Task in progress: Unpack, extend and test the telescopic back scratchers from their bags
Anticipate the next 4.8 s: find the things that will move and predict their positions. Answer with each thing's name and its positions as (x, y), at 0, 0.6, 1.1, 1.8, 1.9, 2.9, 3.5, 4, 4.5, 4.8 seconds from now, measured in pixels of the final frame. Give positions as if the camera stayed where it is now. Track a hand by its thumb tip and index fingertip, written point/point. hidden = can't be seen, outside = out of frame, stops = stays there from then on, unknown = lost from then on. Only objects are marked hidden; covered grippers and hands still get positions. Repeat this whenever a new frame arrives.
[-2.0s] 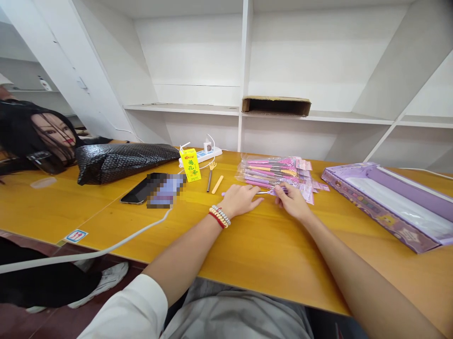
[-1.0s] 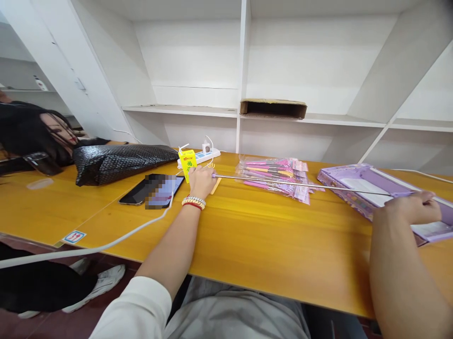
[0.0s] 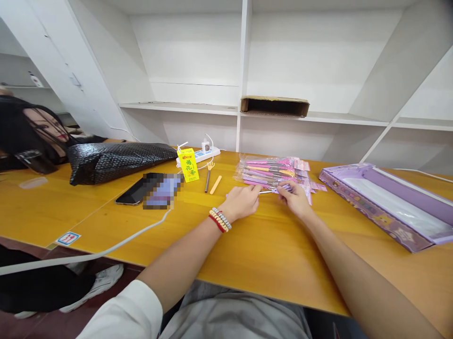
purple telescopic back scratcher: (268, 192) (274, 202) (281, 213) (279, 222) (277, 221) (259, 189) (252, 188) (254, 188) (264, 180) (264, 179)
clear plastic sleeve bag: hidden hidden hidden hidden hidden hidden (361, 156) (267, 215) (266, 211) (260, 204)
left hand: (257, 198)/(260, 190) (270, 211)/(262, 212) (255, 192)/(252, 190) (257, 198)/(259, 193) (255, 197)/(256, 195) (248, 178)/(246, 181) (246, 178)/(243, 179) (249, 178)/(246, 178) (258, 188)/(252, 191) (252, 183)/(241, 172)
right hand: (278, 187)/(280, 187) (282, 183)/(279, 192) (269, 195)/(274, 206) (263, 211)/(272, 214) (261, 209)/(269, 213) (392, 191)/(410, 198) (345, 161)/(360, 147) (260, 203)/(256, 193) (268, 194)/(263, 199) (268, 193)/(263, 198)

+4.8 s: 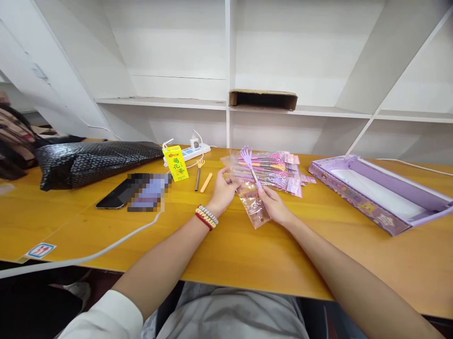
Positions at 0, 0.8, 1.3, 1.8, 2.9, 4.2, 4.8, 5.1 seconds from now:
purple telescopic back scratcher: (254, 175) (258, 174) (252, 182) (258, 187) (276, 179) (275, 176) (271, 177) (255, 182)
clear plastic sleeve bag: (251, 201) (247, 195) (237, 183) (230, 177) (251, 205) (250, 173) (248, 175) (229, 182)
left hand: (242, 180)/(231, 169) (250, 186)/(252, 182) (249, 187)/(241, 175) (239, 181)/(230, 173) (238, 213)/(253, 207) (224, 178)/(216, 161) (242, 183)/(239, 184) (251, 186)/(250, 198)
right hand: (258, 189)/(253, 194) (253, 200)/(261, 197) (254, 197)/(262, 204) (267, 197)/(269, 199) (269, 198)/(280, 195) (275, 189)/(276, 191) (272, 190)/(274, 193) (257, 199)/(260, 200)

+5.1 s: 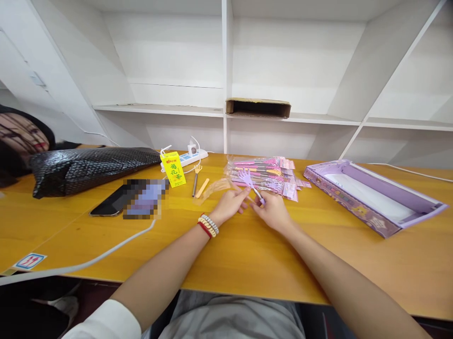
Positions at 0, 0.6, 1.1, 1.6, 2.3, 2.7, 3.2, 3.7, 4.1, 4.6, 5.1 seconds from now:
clear plastic sleeve bag: (226, 187) (241, 186) (232, 182) (225, 179) (223, 175) (219, 173) (221, 174) (219, 174) (220, 174) (231, 179) (231, 181)
left hand: (249, 191)/(248, 203) (244, 185)/(245, 190) (246, 193)/(245, 195) (239, 185)/(238, 187) (237, 183)/(235, 183) (233, 180)/(232, 182) (232, 179)/(234, 183) (238, 182)/(238, 185) (231, 177)/(234, 182) (244, 187)/(246, 191) (246, 190)/(245, 189)
right hand: (254, 204)/(257, 205) (256, 207)/(265, 203) (255, 206)/(261, 207) (258, 201)/(271, 210) (261, 199)/(266, 207) (261, 200)/(264, 200) (261, 200)/(268, 202) (260, 201)/(268, 202) (260, 201)/(267, 202) (258, 200)/(265, 202) (253, 205)/(258, 202)

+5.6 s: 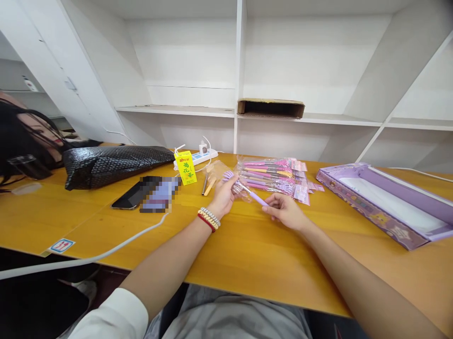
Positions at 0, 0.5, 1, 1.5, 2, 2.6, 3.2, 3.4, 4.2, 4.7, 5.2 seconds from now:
purple telescopic back scratcher: (248, 191) (240, 188) (239, 185) (252, 183) (257, 189) (257, 188) (253, 187) (249, 185) (245, 182) (240, 180) (253, 183)
clear plastic sleeve bag: (226, 179) (225, 174) (237, 181) (252, 183) (257, 191) (258, 190) (253, 189) (250, 188) (245, 181) (240, 180) (252, 179)
left hand: (240, 177)/(239, 179) (239, 177)/(240, 181) (255, 189)/(256, 194) (267, 203)/(265, 204) (268, 210)/(265, 212) (268, 211)/(265, 215) (265, 203)/(263, 204) (260, 198)/(259, 200) (259, 194)/(258, 197) (255, 189)/(254, 191) (264, 204)/(263, 205)
right hand: (263, 209)/(266, 206) (263, 217)/(261, 202) (257, 212)/(262, 203) (257, 215)/(262, 191) (258, 219)/(257, 191) (259, 218)/(257, 193) (258, 218)/(256, 191) (256, 225)/(255, 192) (258, 214)/(255, 212) (258, 221)/(255, 221) (257, 217)/(256, 214)

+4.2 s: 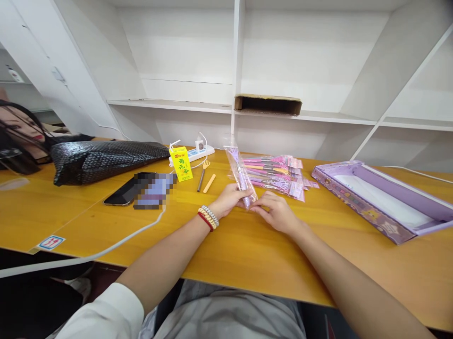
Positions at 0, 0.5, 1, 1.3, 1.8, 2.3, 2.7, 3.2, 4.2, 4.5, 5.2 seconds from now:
purple telescopic back scratcher: (241, 179) (236, 177) (249, 180) (249, 180) (256, 193) (257, 195) (267, 196) (259, 174) (259, 175) (261, 176) (269, 185)
clear plastic sleeve bag: (241, 178) (236, 177) (248, 176) (248, 176) (256, 190) (259, 194) (268, 196) (260, 174) (261, 175) (262, 175) (270, 185)
left hand: (255, 191)/(253, 194) (251, 186)/(250, 188) (260, 201)/(259, 202) (260, 208)/(263, 202) (255, 226)/(263, 217) (252, 221)/(264, 206) (252, 215)/(262, 201) (247, 191)/(248, 185) (245, 192)/(246, 184) (244, 193)/(247, 185) (248, 199)/(249, 192)
right hand: (254, 210)/(251, 209) (253, 217)/(251, 218) (252, 213)/(252, 211) (256, 207)/(261, 202) (256, 216)/(263, 216) (258, 206)/(262, 211) (280, 182)/(278, 186) (310, 178)/(304, 180) (312, 193)/(315, 191) (309, 193)/(316, 193) (299, 179)/(301, 182)

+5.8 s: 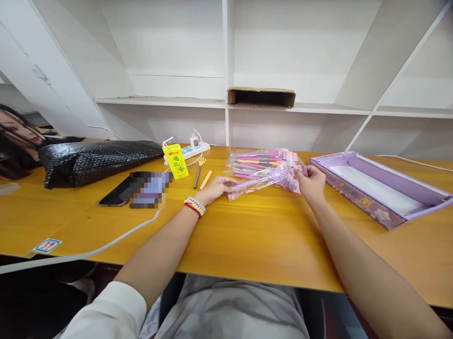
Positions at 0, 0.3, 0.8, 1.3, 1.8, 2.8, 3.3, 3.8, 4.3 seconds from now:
purple telescopic back scratcher: (260, 181) (258, 180) (252, 173) (252, 173) (255, 174) (250, 172) stops
clear plastic sleeve bag: (262, 181) (260, 180) (254, 173) (254, 173) (256, 174) (252, 172) stops
small pink label card: (302, 170) (303, 170) (294, 175) (293, 175) (293, 175) (292, 176) (293, 175) (292, 177) (299, 170)
left hand: (236, 191)/(240, 184) (233, 185)/(234, 175) (221, 168)/(220, 168) (220, 167)/(220, 167) (226, 169)/(226, 169) (221, 166)/(221, 165) (218, 166)/(218, 165) stops
right hand: (297, 169)/(298, 174) (296, 170)/(307, 162) (288, 174)/(290, 173) (288, 174)/(287, 175) unknown

